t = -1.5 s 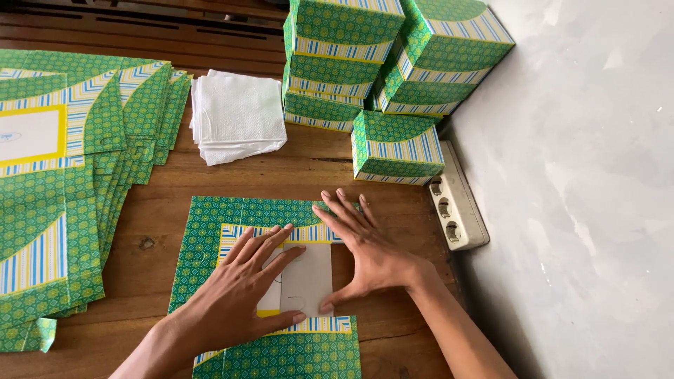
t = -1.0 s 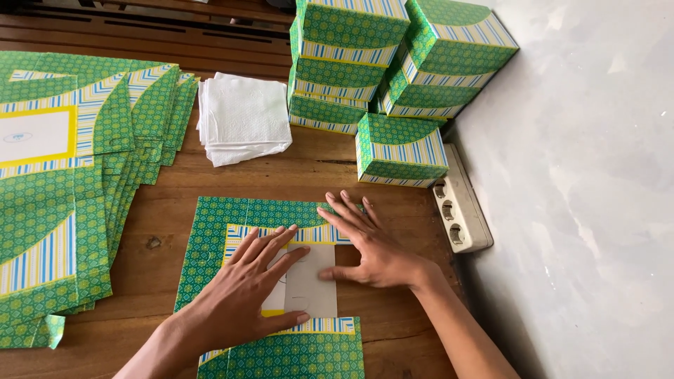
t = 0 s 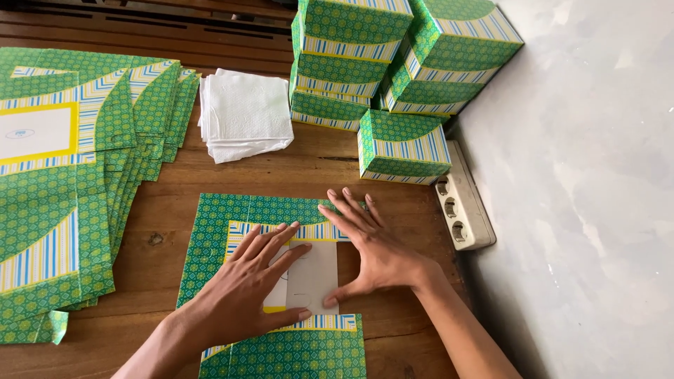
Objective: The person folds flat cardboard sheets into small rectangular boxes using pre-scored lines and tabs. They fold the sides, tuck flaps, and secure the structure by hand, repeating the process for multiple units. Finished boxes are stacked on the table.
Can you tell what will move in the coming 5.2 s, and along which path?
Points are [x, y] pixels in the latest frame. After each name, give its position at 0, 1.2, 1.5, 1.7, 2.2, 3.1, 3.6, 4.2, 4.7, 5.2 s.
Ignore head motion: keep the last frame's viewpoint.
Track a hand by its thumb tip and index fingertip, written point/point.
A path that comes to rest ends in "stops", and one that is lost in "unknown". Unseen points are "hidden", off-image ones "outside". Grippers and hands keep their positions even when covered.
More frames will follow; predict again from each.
left hand: [311, 317]/[310, 247] [313, 316]/[310, 247] [312, 317]/[310, 246] [312, 317]/[310, 247] [225, 293]/[204, 202] [234, 312]/[189, 246] [256, 262]/[233, 185] [260, 280]/[218, 218] [239, 250]/[239, 230] [238, 302]/[234, 236]
right hand: [329, 307]/[318, 205] [329, 246]/[321, 207] [324, 277]/[319, 206] [327, 303]/[318, 208] [323, 293]/[318, 218] [322, 287]/[275, 250] [322, 287]/[273, 253] [291, 288]/[264, 286] [294, 280]/[283, 264] [293, 277]/[282, 263]

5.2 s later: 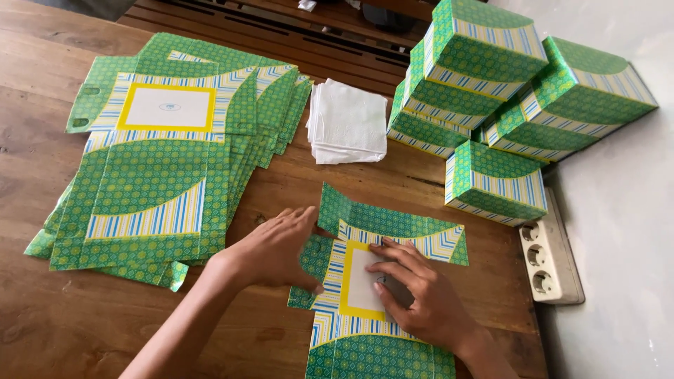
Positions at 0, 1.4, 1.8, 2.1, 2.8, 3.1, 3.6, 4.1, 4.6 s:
green patterned cardboard box blank: [369, 298] [377, 302] [375, 300] [376, 300] [376, 301] [376, 301] [377, 301] [396, 302] [390, 294]
left hand: [319, 296]/[323, 234] [350, 266]/[350, 235] [345, 328]/[361, 236] [348, 241]/[354, 225] [348, 282]/[358, 228] [349, 247]/[353, 231] [349, 319]/[362, 243] [344, 311]/[327, 260] [333, 282]/[337, 239]
right hand: [377, 286]/[367, 270] [368, 300]/[367, 248] [368, 302]/[368, 250] [369, 302]/[369, 249] [370, 301]/[367, 249] [369, 301]/[368, 247] [375, 305]/[380, 238] [445, 283]/[426, 233] [474, 274]/[447, 233]

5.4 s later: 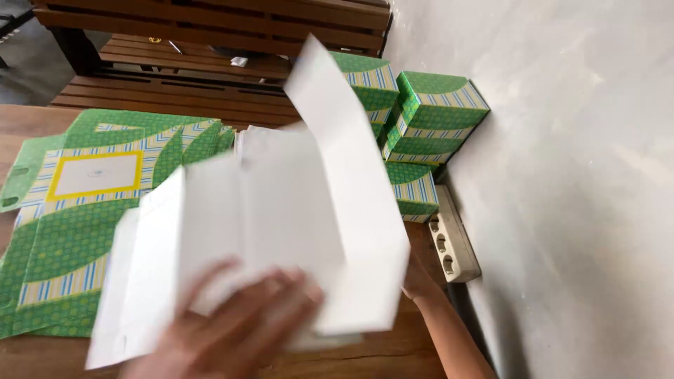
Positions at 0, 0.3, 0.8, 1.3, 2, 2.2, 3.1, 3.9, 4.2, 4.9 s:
green patterned cardboard box blank: [258, 232] [275, 302] [283, 310] [282, 309] [281, 315] [279, 305] [280, 308] [257, 304] stops
left hand: [265, 328]/[309, 293] [325, 372]/[337, 354] [310, 258]/[301, 216] [298, 249]/[305, 238] [333, 278]/[334, 252] [337, 371]/[363, 287] [333, 362]/[337, 261] [306, 318]/[300, 231] [343, 330]/[328, 254] [335, 360]/[340, 262]
right hand: [374, 250]/[361, 242] [389, 218]/[386, 218] [354, 250]/[356, 252] [367, 229]/[368, 245] [370, 232]/[369, 238] [370, 233]/[369, 239] [370, 241]/[400, 264] [353, 252]/[343, 273] [350, 255]/[347, 270] [348, 268]/[342, 239]

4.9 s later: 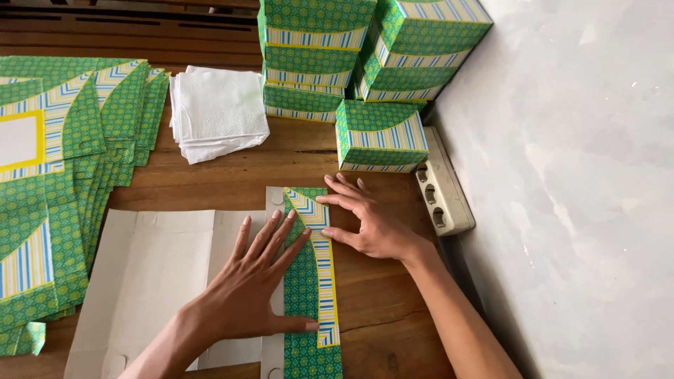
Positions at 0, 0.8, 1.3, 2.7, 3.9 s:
left hand: [318, 331]/[312, 230] [316, 339]/[310, 229] [316, 340]/[311, 229] [316, 340]/[309, 230] [311, 342]/[309, 229]
right hand: [323, 233]/[314, 200] [329, 326]/[312, 199] [327, 304]/[317, 194] [324, 320]/[311, 198] [328, 294]/[320, 190]

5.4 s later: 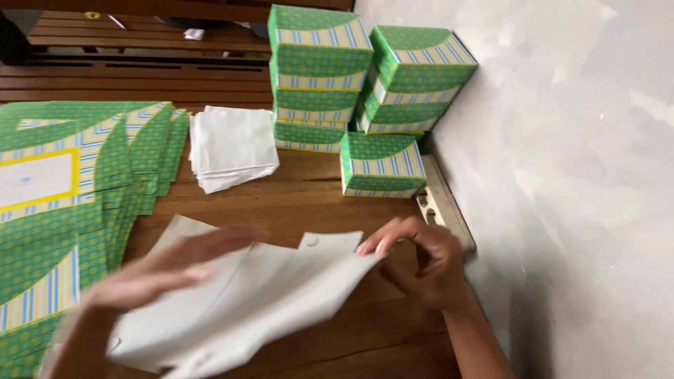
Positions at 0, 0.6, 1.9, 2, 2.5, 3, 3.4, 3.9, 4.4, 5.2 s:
green patterned cardboard box blank: [242, 300] [263, 242] [279, 309] [280, 308] [258, 305] [247, 308] stops
left hand: [206, 278]/[252, 234] [134, 244]/[108, 236] outside/[356, 315] [326, 352]/[355, 316] [347, 377]/[344, 311] outside/[348, 298] outside/[347, 295] outside/[347, 295] outside/[347, 294] outside/[331, 309]
right hand: [372, 262]/[381, 255] [421, 218]/[420, 199] [410, 289]/[384, 297] [422, 295]/[396, 293] [340, 366]/[341, 322] outside/[349, 358] [348, 358]/[359, 306] [356, 278]/[372, 238] [354, 286]/[377, 242] [349, 367]/[377, 306]

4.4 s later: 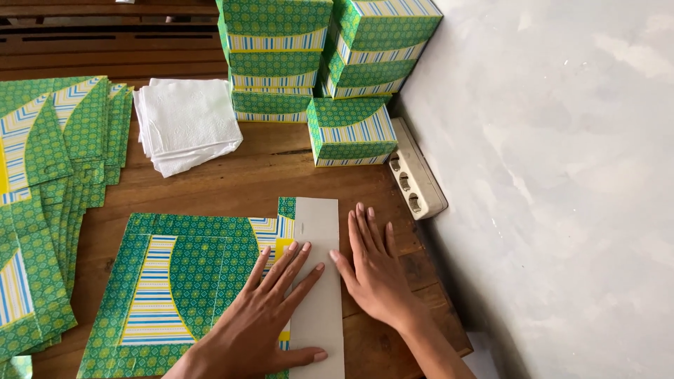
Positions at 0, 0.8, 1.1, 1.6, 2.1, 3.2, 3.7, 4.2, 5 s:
green patterned cardboard box blank: [223, 293] [220, 293] [221, 293] [222, 294] [223, 294] [230, 302] [230, 299] [222, 307] [212, 255]
left hand: [329, 356]/[326, 265] [331, 355]/[311, 281] [331, 352]/[309, 290] [333, 356]/[312, 293] [329, 355]/[307, 273] [264, 276]/[277, 229] unknown
right hand: [333, 257]/[352, 211] [335, 334]/[357, 273] [332, 317]/[355, 258] [332, 251]/[354, 203] [329, 275]/[356, 222] [359, 282]/[345, 286] [355, 308]/[372, 295] [353, 303]/[358, 256] unknown

